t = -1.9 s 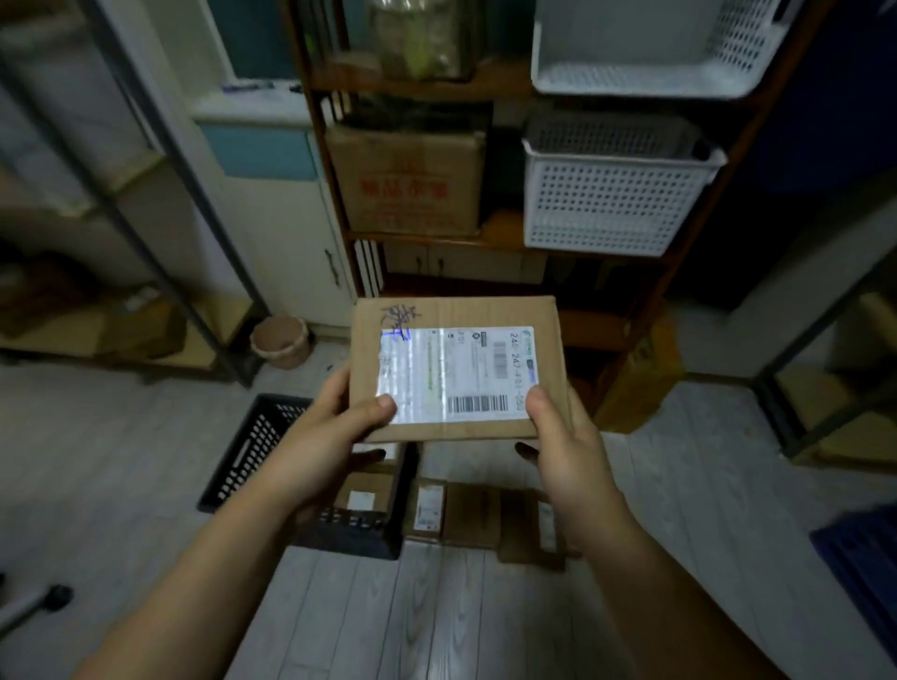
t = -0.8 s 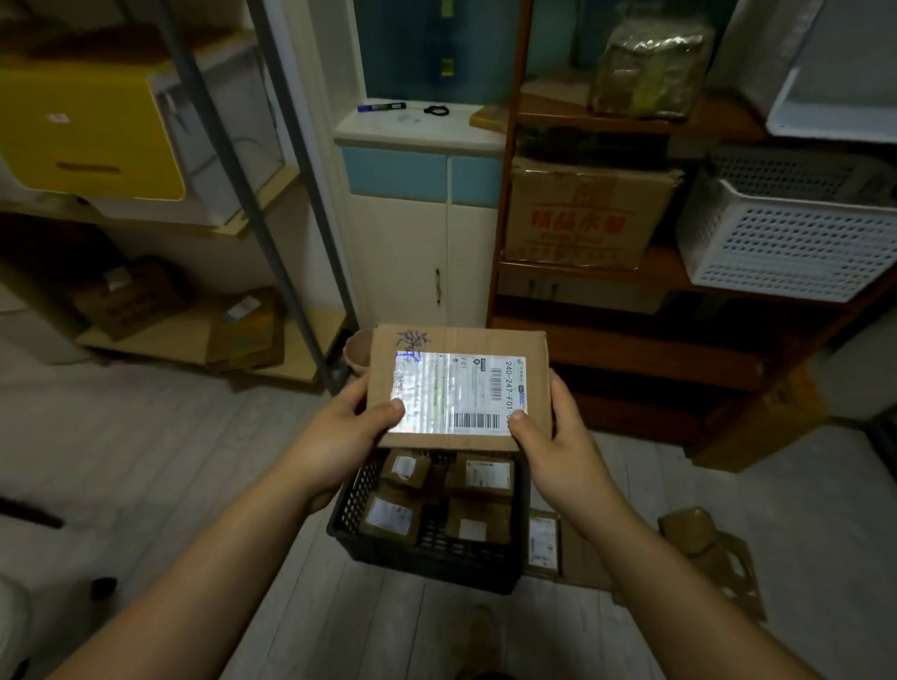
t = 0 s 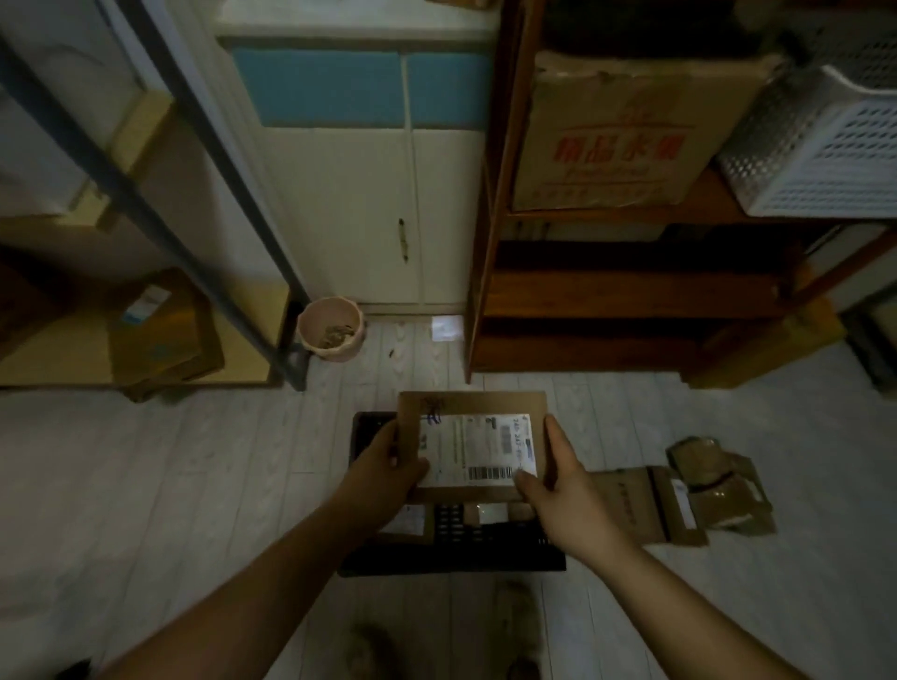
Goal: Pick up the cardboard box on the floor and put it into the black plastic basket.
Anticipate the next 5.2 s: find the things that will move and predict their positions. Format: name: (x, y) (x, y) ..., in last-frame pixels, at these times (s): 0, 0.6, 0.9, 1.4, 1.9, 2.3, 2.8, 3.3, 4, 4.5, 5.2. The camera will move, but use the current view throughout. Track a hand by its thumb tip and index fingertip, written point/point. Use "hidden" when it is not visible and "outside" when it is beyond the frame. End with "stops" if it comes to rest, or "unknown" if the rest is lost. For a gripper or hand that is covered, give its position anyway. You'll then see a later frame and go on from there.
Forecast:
flat cardboard box with white label and handwriting: (472, 446) (490, 514) (508, 527) (506, 524) (513, 523) (513, 523) (513, 523) (513, 523) (513, 523) (513, 523) hidden
left hand: (425, 460)/(422, 430) (461, 518)/(454, 505) (479, 530)/(469, 514) (471, 531)/(460, 510) (495, 549)/(473, 515) (597, 634)/(558, 529) outside outside outside outside (775, 528)/(736, 477)
right hand: (517, 472)/(526, 412) (505, 525)/(511, 494) (509, 544)/(522, 511) (511, 536)/(518, 518) (581, 528)/(584, 509) (781, 661)/(796, 606) outside outside outside outside (763, 514)/(756, 475)

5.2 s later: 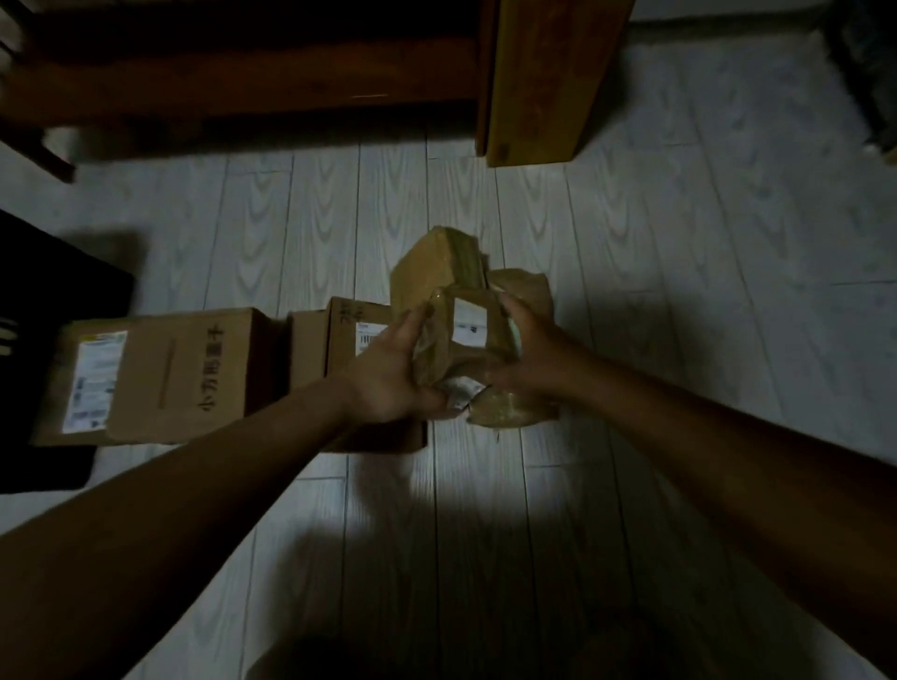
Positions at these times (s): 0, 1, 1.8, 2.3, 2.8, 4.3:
narrow creased cardboard box with white label: (462, 334) (450, 121) outside hidden hidden hidden
left hand: (466, 401)/(434, 293) (419, 126)/(446, 40) unknown
right hand: (472, 373)/(494, 288) (479, 71)/outside unknown

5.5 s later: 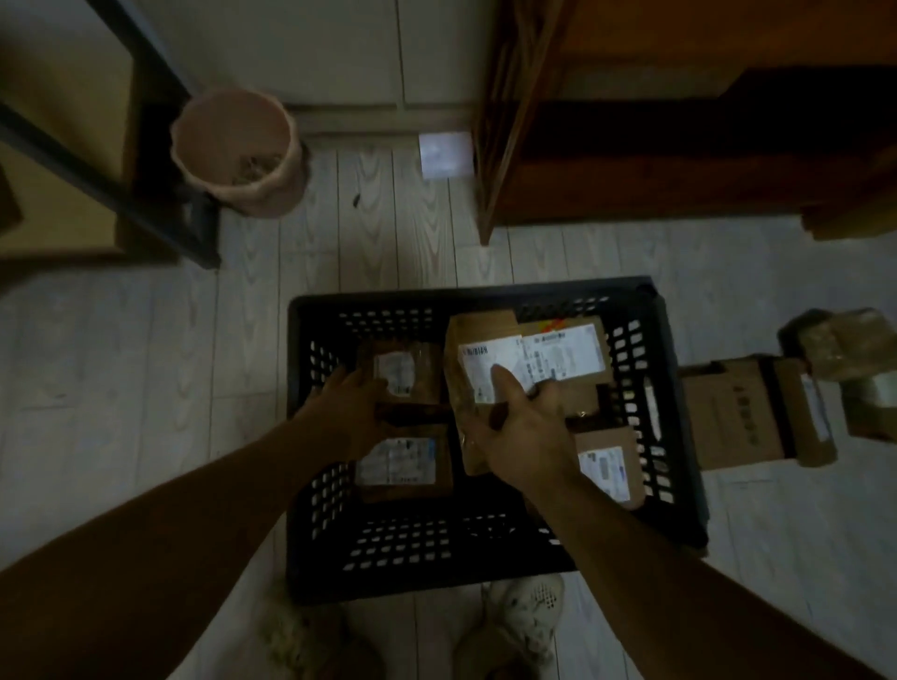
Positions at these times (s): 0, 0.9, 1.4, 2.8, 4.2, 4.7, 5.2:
narrow creased cardboard box with white label: (488, 381) (458, 370) (465, 379) stops
left hand: (415, 426)/(393, 376) (392, 418)/(378, 367) outside/(193, 332) unknown
right hand: (459, 409)/(497, 362) (451, 397)/(479, 362) (776, 616)/(741, 335) unknown

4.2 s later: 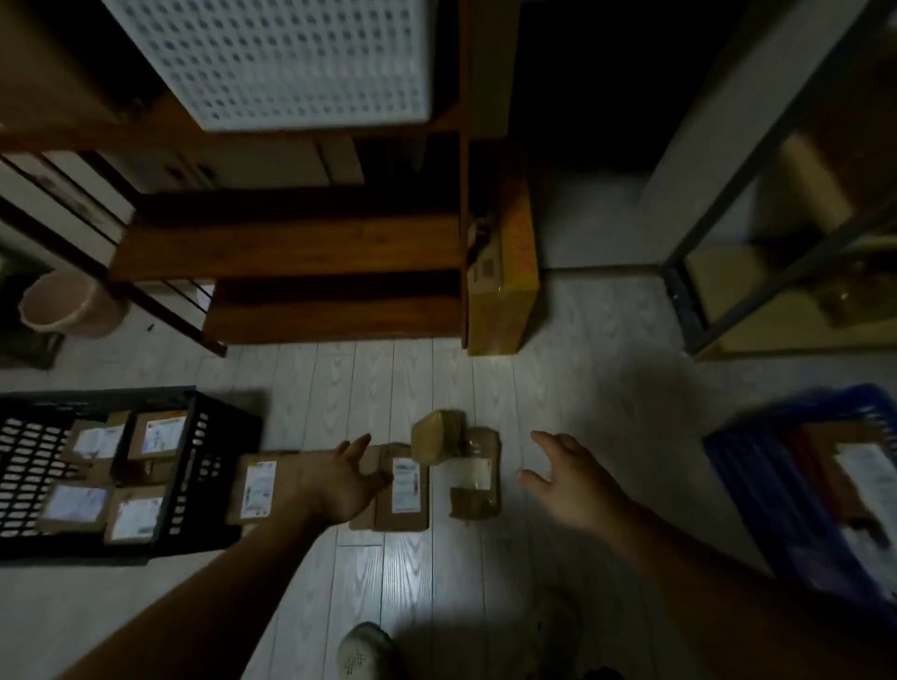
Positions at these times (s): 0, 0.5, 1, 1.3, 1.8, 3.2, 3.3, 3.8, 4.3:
small tape-wrapped cardboard box: (437, 436) (437, 436) (432, 435) (421, 392) (419, 373) hidden hidden hidden outside
left hand: (389, 464)/(367, 431) (421, 463)/(403, 444) (414, 452)/(396, 426) (407, 410)/(407, 408) (399, 402)/(394, 375) unknown
right hand: (517, 469)/(531, 424) (451, 452)/(466, 430) (433, 437)/(449, 420) (434, 405)/(439, 385) (441, 371)/(436, 362) unknown

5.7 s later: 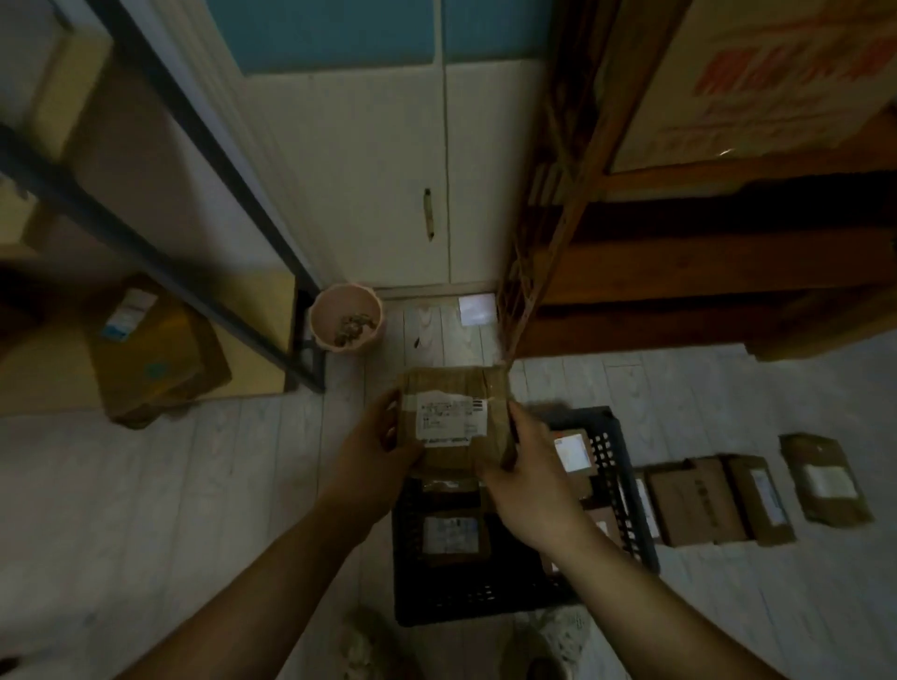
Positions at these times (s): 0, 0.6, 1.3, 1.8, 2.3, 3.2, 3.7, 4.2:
small tape-wrapped cardboard box: (453, 423) (441, 472) stops
left hand: (420, 437)/(417, 391) (433, 484)/(430, 463) (456, 479)/(442, 461) (489, 578)/(461, 520) outside unknown
right hand: (460, 443)/(468, 400) (447, 481)/(461, 448) (466, 494)/(464, 469) (537, 548)/(533, 516) outside unknown

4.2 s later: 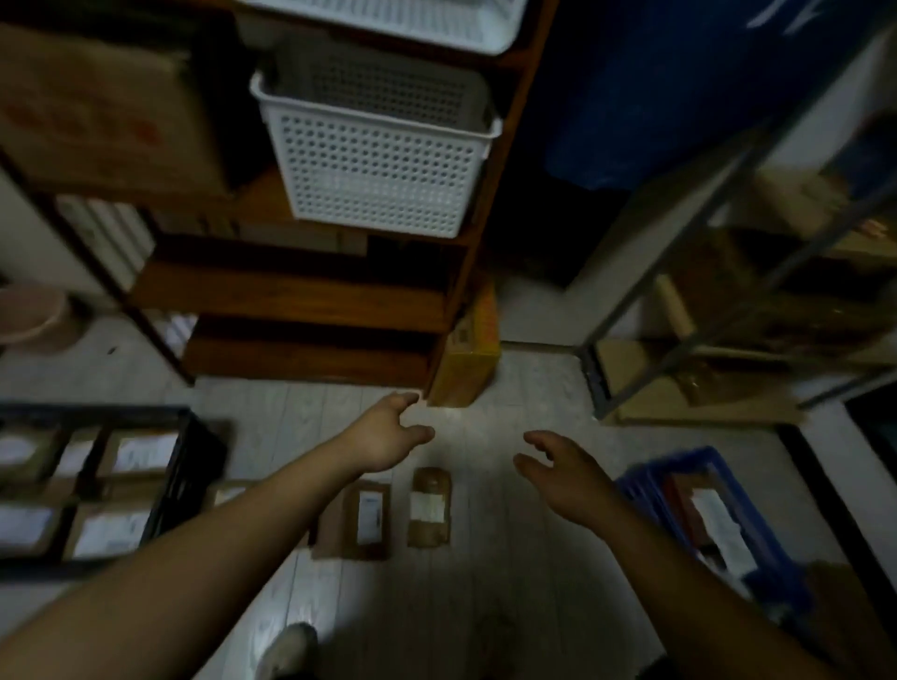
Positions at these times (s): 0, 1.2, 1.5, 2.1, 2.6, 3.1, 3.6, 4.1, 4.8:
long taped cardboard box with white-green label: (429, 508) (427, 507) (425, 470) (437, 418) (452, 365) (447, 336) outside hidden outside
left hand: (435, 422)/(418, 386) (428, 515)/(428, 515) (419, 484)/(416, 467) (427, 451)/(425, 420) (444, 404)/(433, 359) (384, 465)/(320, 369) unknown
right hand: (514, 453)/(523, 428) (429, 508)/(428, 506) (428, 490)/(434, 466) (439, 441)/(455, 419) (464, 397)/(483, 353) (498, 354)/(527, 320) unknown

